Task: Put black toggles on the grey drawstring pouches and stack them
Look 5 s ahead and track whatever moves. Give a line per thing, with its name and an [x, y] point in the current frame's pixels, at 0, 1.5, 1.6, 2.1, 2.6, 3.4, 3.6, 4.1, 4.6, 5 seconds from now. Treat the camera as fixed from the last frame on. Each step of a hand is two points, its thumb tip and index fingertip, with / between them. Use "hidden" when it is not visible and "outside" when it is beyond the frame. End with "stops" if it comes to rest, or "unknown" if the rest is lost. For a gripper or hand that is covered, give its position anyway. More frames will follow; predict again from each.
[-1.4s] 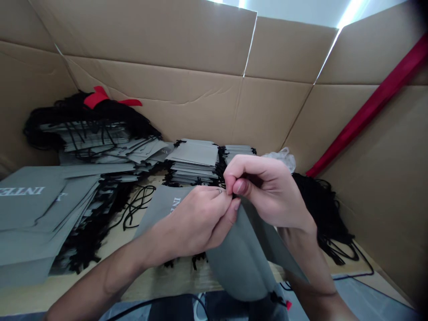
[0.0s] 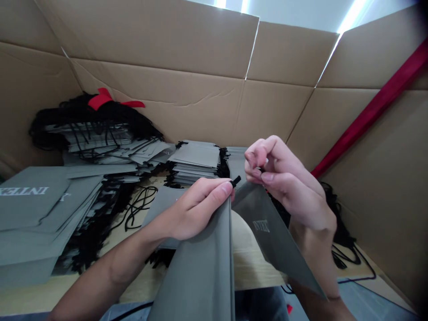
grey drawstring pouch: [201, 266] [194, 168] [203, 173] [213, 222] [215, 224] [213, 220] [215, 218] [216, 220] [213, 226] [210, 237]
grey drawstring pouch: [273, 236] [272, 256] [274, 252] [283, 262] [283, 255] [276, 248] [279, 250] [279, 254] [281, 254] [292, 259]
left hand: [234, 182]/[222, 211] [129, 129]/[143, 147] [153, 130]/[161, 134] [227, 184]/[228, 182] [228, 188]/[236, 188] [227, 182]/[231, 180] [223, 181]/[229, 181] [223, 184]/[231, 183] [218, 190]/[224, 196] [222, 199]/[225, 207]
right hand: [256, 174]/[258, 169] [230, 179]/[249, 198] [234, 174]/[251, 191] [225, 189]/[230, 182] [239, 172]/[234, 178] [238, 177]/[242, 180] [236, 180]/[234, 186] [240, 179]/[238, 186] [235, 185]/[233, 192] [232, 194]/[229, 199]

